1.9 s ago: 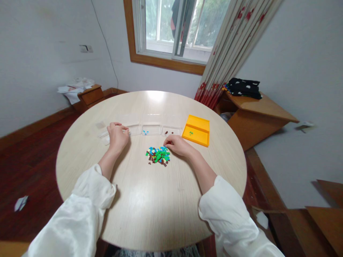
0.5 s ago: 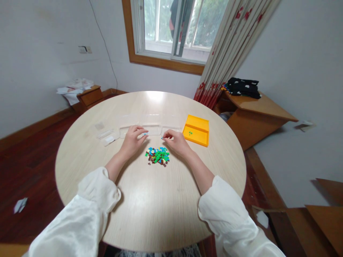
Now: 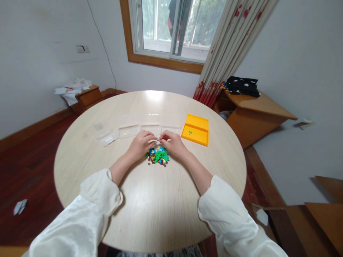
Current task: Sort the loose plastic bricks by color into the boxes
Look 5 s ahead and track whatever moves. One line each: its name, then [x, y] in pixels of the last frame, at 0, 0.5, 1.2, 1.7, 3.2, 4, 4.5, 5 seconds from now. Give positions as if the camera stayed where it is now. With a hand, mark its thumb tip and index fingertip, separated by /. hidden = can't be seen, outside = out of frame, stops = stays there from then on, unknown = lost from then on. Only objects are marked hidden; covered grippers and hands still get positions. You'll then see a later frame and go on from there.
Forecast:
small blue brick: [159, 140] [158, 140] [145, 132] [146, 132] hidden hidden hidden hidden
clear plastic box with open lid: [151, 128] [151, 128] [151, 128] [151, 128] [152, 135] stops
small blue brick: hidden hidden hidden hidden [162, 137] [153, 137] [145, 134] [145, 133]
left hand: [155, 141]/[157, 141] [155, 139]/[157, 141] [143, 132]/[144, 133] [143, 132]/[144, 133] [146, 140]/[148, 142] [151, 138]/[153, 138] [143, 134]/[146, 135] [142, 135]/[146, 133]
right hand: [161, 140]/[159, 141] [162, 139]/[159, 140] [162, 149]/[159, 150] [163, 149]/[160, 150] [163, 136]/[160, 137] [160, 141]/[158, 141] [163, 149]/[162, 151] [163, 147]/[161, 150]

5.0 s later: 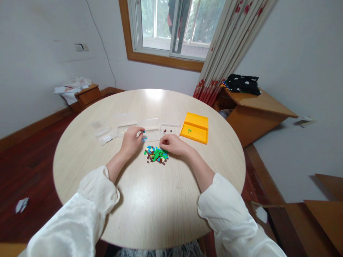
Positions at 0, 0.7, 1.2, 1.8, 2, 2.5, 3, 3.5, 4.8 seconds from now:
small blue brick: hidden [160, 138] [157, 137] [151, 134] [147, 132] [147, 132] [147, 132] [146, 136] hidden
small blue brick: hidden hidden hidden hidden hidden hidden hidden [164, 146] [154, 136]
left hand: [141, 133]/[145, 132] [142, 133]/[145, 132] [153, 138]/[156, 136] [149, 135]/[150, 136] [145, 134]/[146, 135] [145, 135]/[144, 136] [146, 134]/[144, 136] [146, 135]/[144, 137] [151, 137]/[152, 138]
right hand: [162, 146]/[161, 149] [160, 139]/[160, 138] [160, 139]/[159, 139] [165, 139]/[161, 141] [166, 143]/[162, 145] [166, 146]/[161, 147] [166, 147]/[165, 147] [165, 145]/[166, 148] [159, 143]/[156, 145]

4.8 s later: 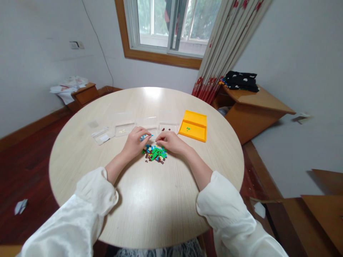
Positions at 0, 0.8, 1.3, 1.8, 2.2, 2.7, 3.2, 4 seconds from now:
small yellow brick: hidden hidden [157, 142] [158, 139] [155, 139] [155, 139] [140, 128] hidden
left hand: [150, 136]/[151, 137] [144, 134]/[146, 135] [145, 134]/[146, 135] [147, 135]/[148, 136] [154, 140]/[155, 141] [153, 139]/[154, 141] [139, 130]/[139, 131] [104, 132]/[99, 135]
right hand: [158, 142]/[155, 143] [160, 146]/[157, 148] [158, 143]/[156, 144] [159, 141]/[157, 140] [157, 140]/[157, 140] [156, 140]/[156, 140] [160, 138]/[157, 137] [159, 139]/[155, 137]

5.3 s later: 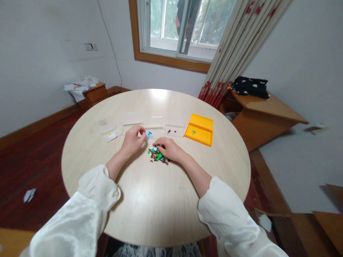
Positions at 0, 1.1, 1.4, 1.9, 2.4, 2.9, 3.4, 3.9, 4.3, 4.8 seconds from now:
small blue brick: hidden [156, 140] [150, 137] [146, 133] hidden hidden hidden hidden hidden hidden
small blue brick: hidden hidden hidden hidden [158, 148] [158, 147] [157, 139] [157, 139] [149, 133] [149, 133]
left hand: [143, 134]/[145, 135] [154, 141]/[154, 142] [150, 137]/[150, 138] [144, 133]/[146, 134] [148, 133]/[149, 134] [150, 134]/[151, 135] [157, 140]/[155, 139] [155, 139]/[156, 140] [147, 134]/[147, 134] [147, 134]/[148, 133]
right hand: [158, 146]/[151, 148] [157, 140]/[156, 139] [159, 138]/[157, 138] [161, 146]/[154, 149] [160, 147]/[156, 149] [161, 147]/[158, 149] [160, 140]/[157, 141] [160, 140]/[157, 141] [160, 143]/[154, 145] [160, 147]/[152, 150]

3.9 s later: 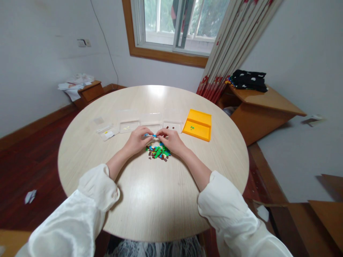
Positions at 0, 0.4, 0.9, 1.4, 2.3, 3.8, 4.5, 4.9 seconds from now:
small blue brick: [154, 136] [147, 130] [147, 130] [147, 130] hidden hidden hidden hidden
small cream brick: hidden hidden hidden [155, 142] [157, 137] [137, 124] [130, 125] [130, 125]
left hand: [153, 136]/[154, 137] [145, 131]/[145, 131] [144, 131]/[145, 131] [144, 130]/[145, 129] [146, 131]/[148, 132] [137, 124]/[138, 124] [128, 126]/[131, 126] [128, 127]/[132, 126]
right hand: [158, 137]/[155, 138] [158, 140]/[153, 142] [158, 143]/[151, 147] [159, 141]/[154, 144] [159, 138]/[156, 139] [150, 147]/[148, 149] [152, 143]/[150, 146] [156, 140]/[153, 140]

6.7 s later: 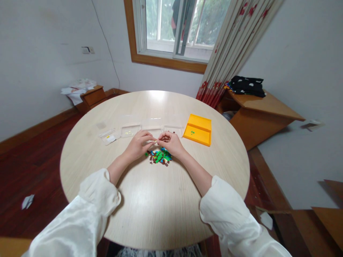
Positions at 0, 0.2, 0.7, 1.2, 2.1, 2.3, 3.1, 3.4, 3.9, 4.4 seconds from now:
small cream brick: [156, 142] [156, 142] [153, 139] [132, 130] [131, 131] [129, 132] [129, 132] [129, 132] [129, 132] hidden
left hand: [155, 142]/[157, 141] [155, 142]/[157, 142] [152, 139]/[153, 140] [132, 130]/[132, 130] [131, 132]/[133, 133] [131, 131]/[133, 132] [130, 131]/[133, 131] [132, 131]/[134, 131] [132, 131]/[135, 131] [139, 131]/[140, 132]
right hand: [155, 142]/[159, 140] [155, 142]/[160, 140] [156, 141]/[159, 140] [156, 153]/[154, 154] [155, 147]/[154, 151] stops

